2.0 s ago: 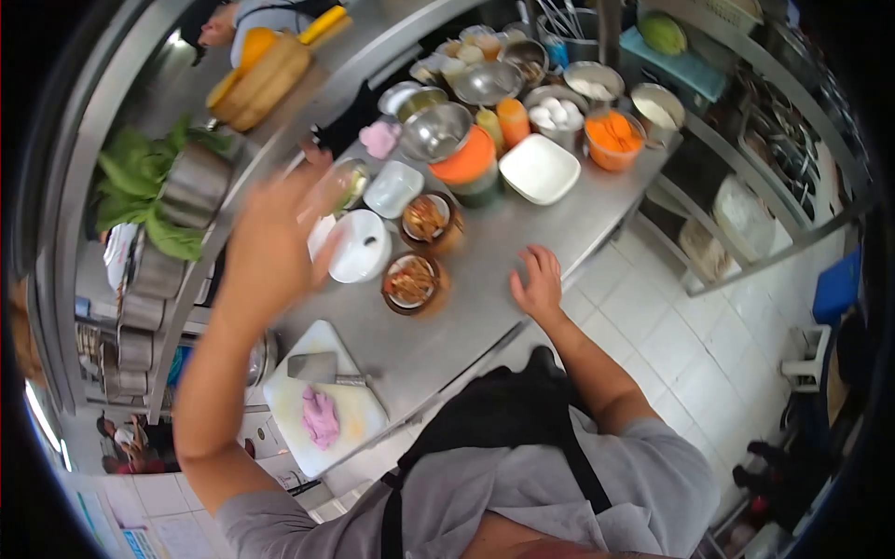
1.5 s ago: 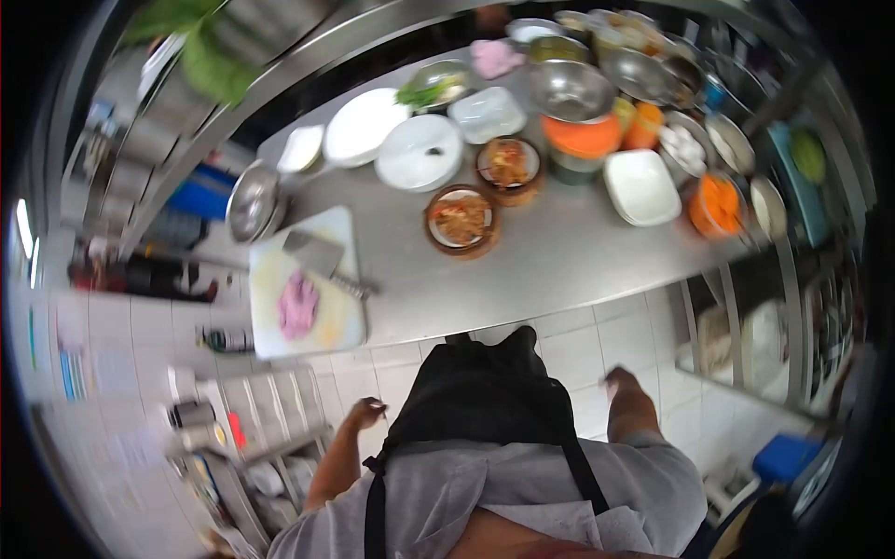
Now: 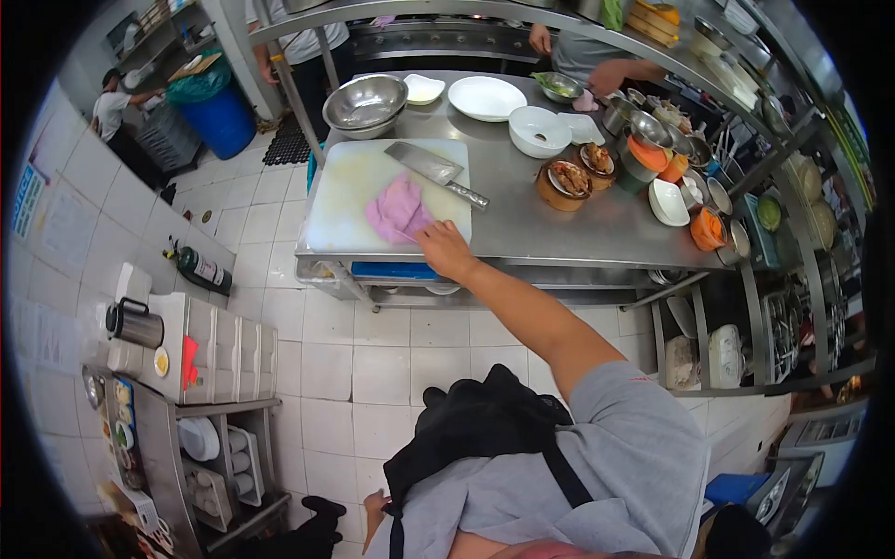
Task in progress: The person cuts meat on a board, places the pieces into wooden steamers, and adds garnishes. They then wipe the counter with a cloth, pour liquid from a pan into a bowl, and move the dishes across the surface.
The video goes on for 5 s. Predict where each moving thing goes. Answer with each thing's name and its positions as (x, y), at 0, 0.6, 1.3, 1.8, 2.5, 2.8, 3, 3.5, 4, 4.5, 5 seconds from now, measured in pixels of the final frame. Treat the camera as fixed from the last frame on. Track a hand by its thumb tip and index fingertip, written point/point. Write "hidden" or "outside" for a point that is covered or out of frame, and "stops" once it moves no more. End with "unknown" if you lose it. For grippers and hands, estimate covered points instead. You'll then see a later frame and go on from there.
pink cleaning cloth: (399, 211) (638, 249) (618, 213) (540, 220) (541, 216) (529, 193) (506, 173) (503, 174) (595, 220) (640, 237) (647, 227)
left hand: (393, 497)/(386, 491) (338, 391)/(337, 394) (422, 364)/(416, 368) (426, 401)/(420, 405) (408, 407)/(406, 411) (399, 415)/(398, 419) (403, 416)/(402, 421) (414, 439)/(412, 443) (415, 371)/(413, 375) (563, 213)/(560, 211) (580, 136)/(581, 128)
right hand: (429, 247)/(424, 238) (657, 217)/(656, 211) (615, 200)/(621, 187) (531, 235)/(537, 210) (513, 229)/(532, 203) (503, 178)/(527, 163) (487, 156)/(502, 141) (490, 167)/(479, 148) (586, 209)/(588, 193) (633, 228)/(641, 215) (613, 198)/(620, 192)

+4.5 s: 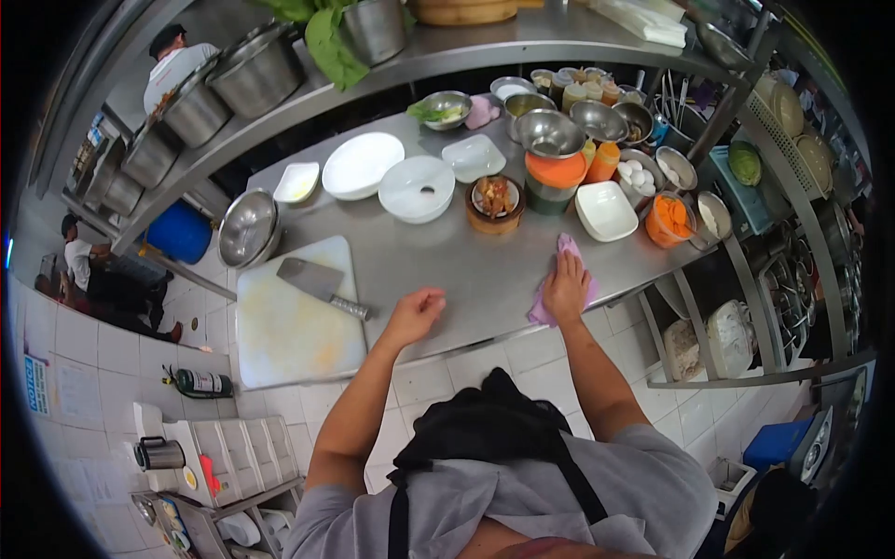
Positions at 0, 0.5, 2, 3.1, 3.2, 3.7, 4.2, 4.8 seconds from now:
square white bowl: (473, 158) (473, 158) (452, 190) (451, 210) stops
round white bowl with dark piece inside: (417, 189) (417, 189) (377, 204) stops
large white plate: (362, 165) (362, 165) (362, 165) (368, 166) (380, 169) (369, 183) (358, 158) (406, 184)
white paper towel: hidden hidden hidden hidden hidden hidden (639, 7) outside
left hand: (443, 306)/(444, 298) (461, 180)/(462, 167) (425, 218)/(438, 213) (346, 179)/(337, 173) (360, 173)/(348, 167) (339, 176)/(327, 180) (323, 164)/(327, 162) (349, 195)/(351, 193)
right hand: (553, 273)/(562, 252) (515, 250)/(526, 235) (559, 274)/(566, 259) (560, 276)/(572, 260) (560, 275)/(572, 258) (561, 275)/(571, 261) outside outside

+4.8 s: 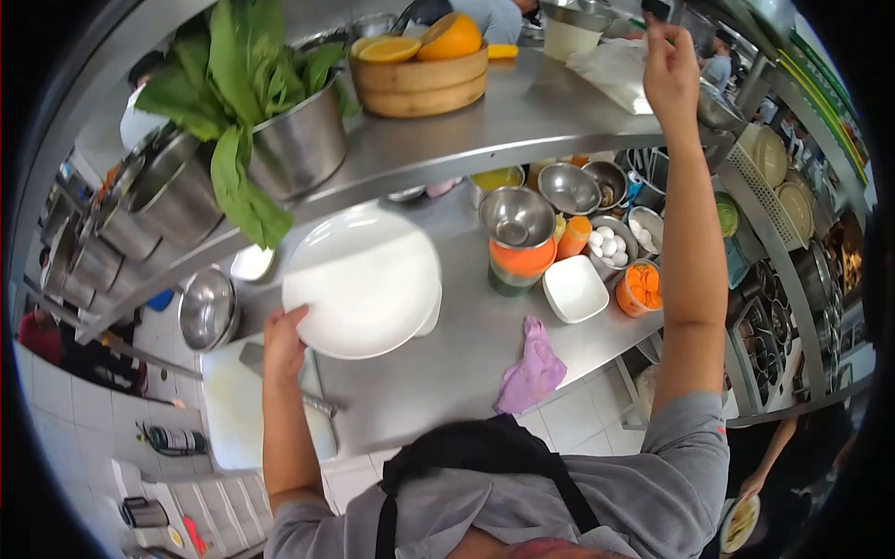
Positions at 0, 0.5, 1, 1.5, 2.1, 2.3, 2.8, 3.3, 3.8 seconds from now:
large white plate: (362, 282) (468, 290) (455, 301) (451, 309) (474, 308) (487, 310) (478, 308) (354, 255) (336, 243)
white paper towel: (615, 64) (676, 52) (710, 182) (667, 142) (611, 228) (470, 316) (513, 242) (585, 330) (566, 424)
left hand: (302, 305)/(304, 298) (402, 301)/(406, 292) (396, 312)/(400, 304) (391, 325)/(394, 315) (418, 323)/(422, 312) (434, 323)/(436, 311) (420, 329)/(423, 314) (307, 283)/(309, 272) (294, 253)/(296, 251)
right hand: (659, 27)/(658, 26) (760, 35)/(745, 26) (671, 102)/(686, 91) (685, 65)/(687, 68) (634, 142)/(616, 152) (480, 290)/(472, 265) (518, 253)/(523, 210) (591, 323)/(592, 315) (582, 401)/(578, 412)

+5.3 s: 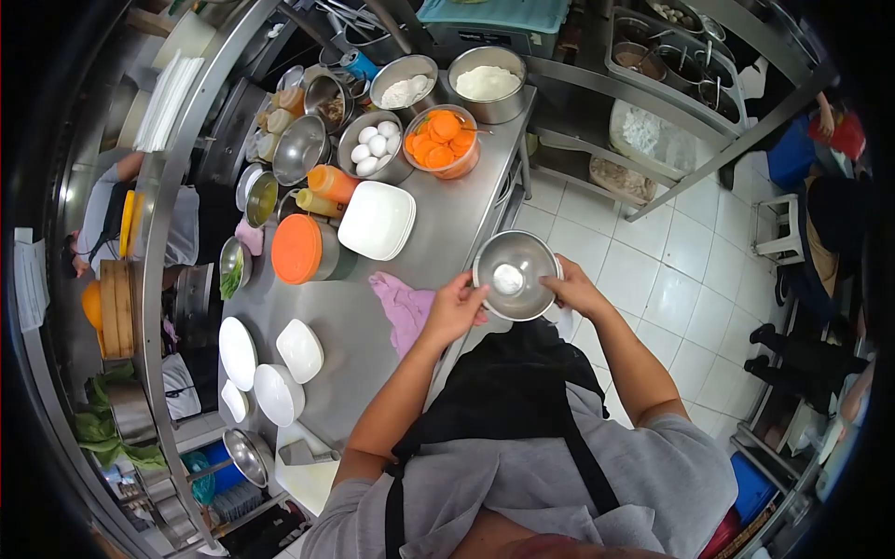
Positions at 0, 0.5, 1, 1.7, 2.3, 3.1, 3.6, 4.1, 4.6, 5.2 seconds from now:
square white bowl: (299, 349) (299, 349) (299, 349) (299, 349) (299, 349) (299, 349) (299, 349) (301, 340) (303, 326) (303, 326)
white paper towel: (564, 316) (537, 211) (564, 303) (431, 335) (427, 412) (388, 410) (362, 385) (333, 346) (365, 371) (431, 414)
plastic container with orange lid: (306, 249) (306, 249) (304, 265) (352, 422) (344, 451) (345, 452) (345, 452) (345, 451) stops
left hand: (482, 291)/(477, 277) (331, 290)/(332, 292) (287, 285)/(303, 292) (340, 444)/(353, 450) (336, 475)/(347, 478) (336, 476)/(348, 480) (336, 474)/(347, 477) (335, 474)/(344, 476) (336, 474)/(345, 475) (351, 474)/(365, 470)
right hand: (546, 271)/(542, 272) (527, 203)/(529, 213) (553, 297)/(556, 279) (410, 326)/(438, 338) (406, 413)/(410, 413) (368, 405)/(374, 406) (331, 391)/(330, 378) (314, 341)/(319, 344) (331, 360)/(348, 368) (424, 414)/(417, 409)

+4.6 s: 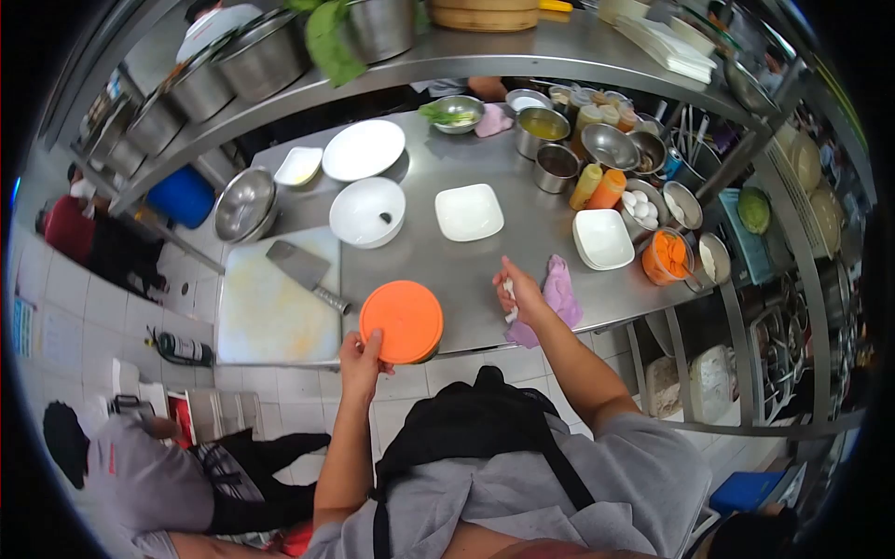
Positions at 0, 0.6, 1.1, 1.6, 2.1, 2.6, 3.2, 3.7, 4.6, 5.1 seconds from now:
white paper towel: (509, 298) (523, 378) (565, 409) (593, 428) (594, 388) (246, 391) hidden hidden hidden hidden
left hand: (375, 328)/(373, 339) (374, 344)/(383, 354) (553, 354)/(557, 333) (575, 339)/(585, 306) (596, 408)/(609, 378) (225, 385)/(225, 373) (174, 335)/(167, 342) (209, 342)/(207, 339) (302, 324)/(287, 320) (296, 323)/(280, 318)
right hand: (502, 261)/(496, 280) (518, 372)/(517, 364) (572, 389)/(569, 382) (598, 409)/(599, 400) (607, 356)/(580, 347) (453, 390)/(425, 373) (431, 348)/(431, 329) (479, 323)/(482, 329) (535, 312)/(539, 294) (533, 313)/(536, 297)

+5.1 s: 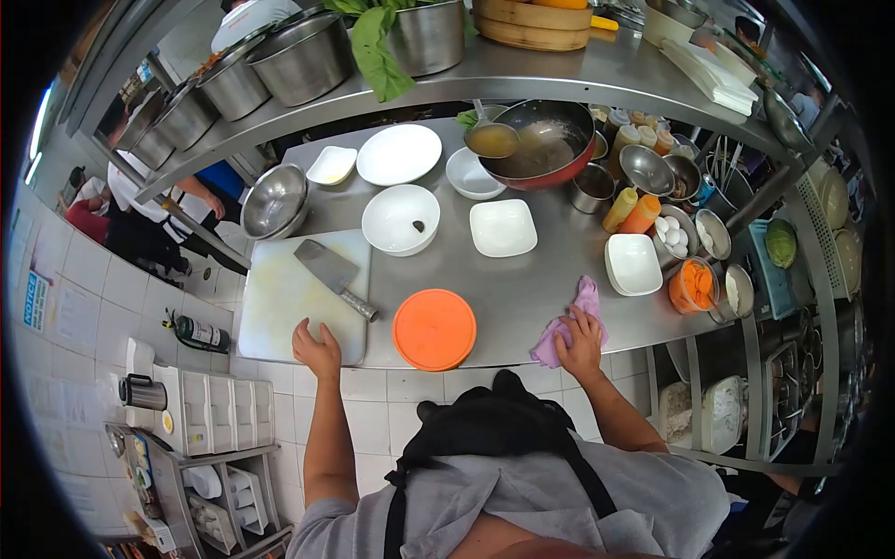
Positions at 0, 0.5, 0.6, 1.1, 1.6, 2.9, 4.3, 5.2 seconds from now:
round white soup bowl: (474, 175) (474, 175) (474, 175) (474, 175) (474, 175) (474, 175) (481, 189) (495, 165)
left hand: (322, 326)/(306, 320) (312, 319)/(295, 315) (312, 319)/(296, 316) (315, 321)/(300, 317) (316, 321)/(303, 317) (316, 321)/(303, 318) (456, 160)/(449, 173) (448, 141)/(478, 156)

